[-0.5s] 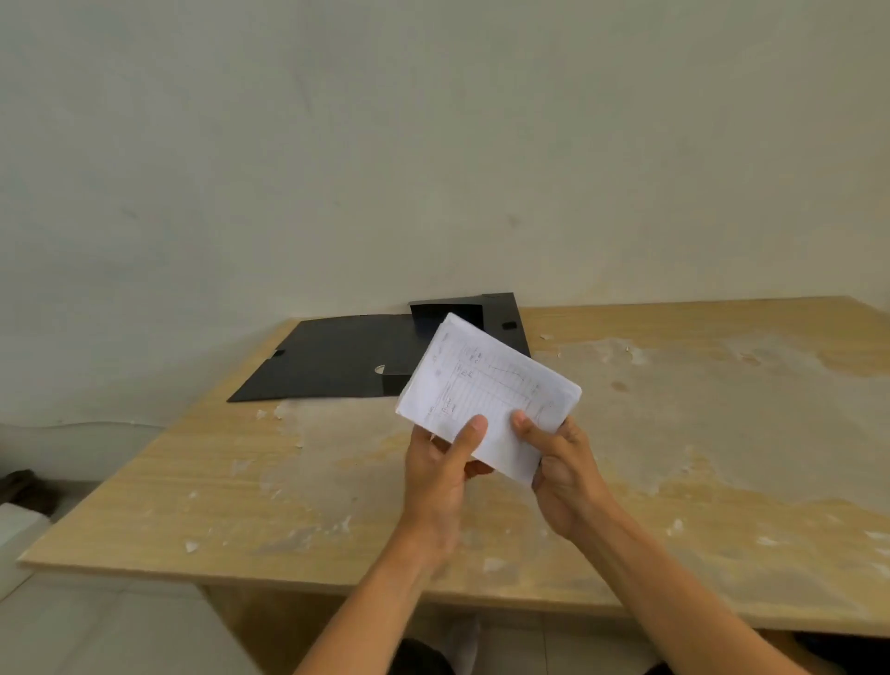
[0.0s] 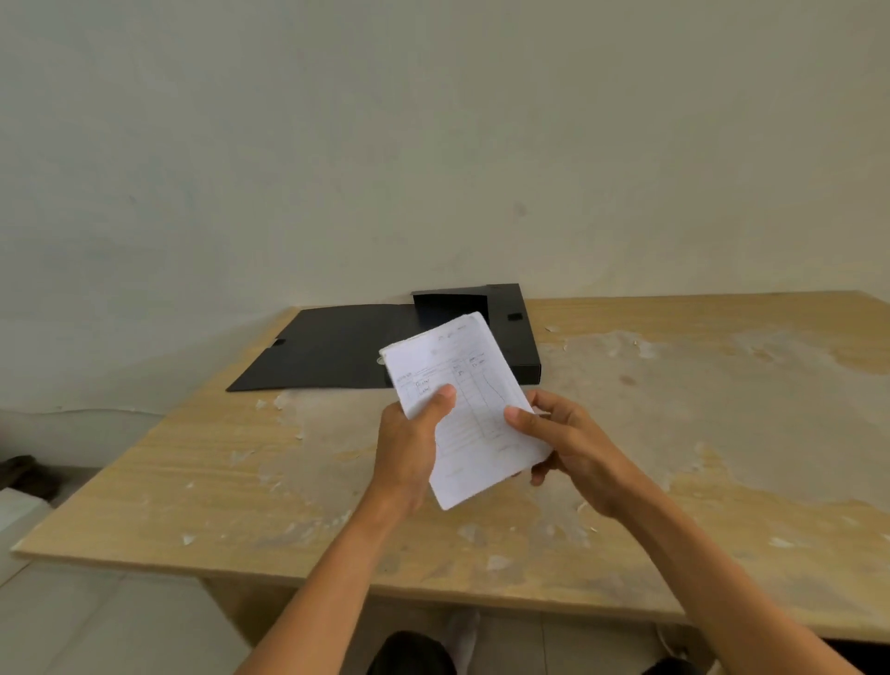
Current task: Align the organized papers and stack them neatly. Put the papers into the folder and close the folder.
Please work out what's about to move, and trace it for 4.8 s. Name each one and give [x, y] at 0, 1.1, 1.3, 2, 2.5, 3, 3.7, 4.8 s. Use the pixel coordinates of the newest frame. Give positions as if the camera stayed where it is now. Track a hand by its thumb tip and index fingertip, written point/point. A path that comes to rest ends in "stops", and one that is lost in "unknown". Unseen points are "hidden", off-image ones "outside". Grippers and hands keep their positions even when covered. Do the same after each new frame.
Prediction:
stack of white papers: [464, 406] [440, 309] [462, 322] [476, 333] stops
black box folder: [410, 326] [410, 326] [410, 326] [410, 326] [410, 326] [410, 326] [396, 338] [403, 318]
left hand: [452, 384]/[457, 377] [426, 298]/[426, 297] [449, 313]/[449, 317] [477, 323]/[468, 323] [474, 315]/[467, 306] [347, 355]/[329, 357] [293, 365]/[237, 355] [285, 298]/[273, 294]
right hand: [503, 407]/[492, 408] [506, 336]/[508, 341] [510, 341]/[514, 348] [511, 343]/[515, 349] [501, 338]/[514, 348] [475, 369]/[497, 353] stops

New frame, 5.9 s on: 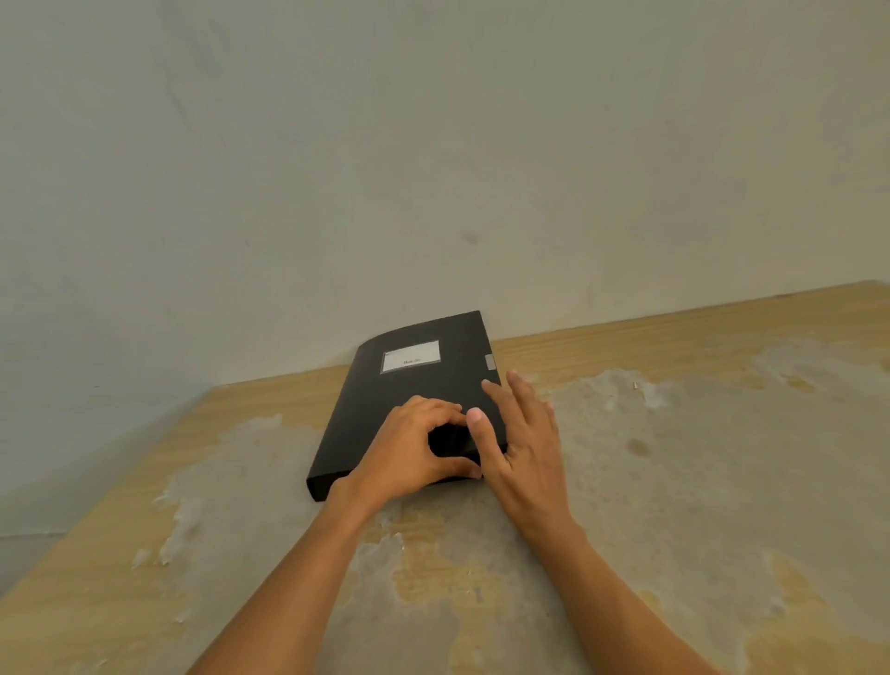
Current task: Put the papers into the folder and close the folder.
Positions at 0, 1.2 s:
left hand: [487, 463]/[477, 421] [475, 462]/[459, 403]
right hand: [478, 412]/[481, 379] [470, 430]/[485, 392]

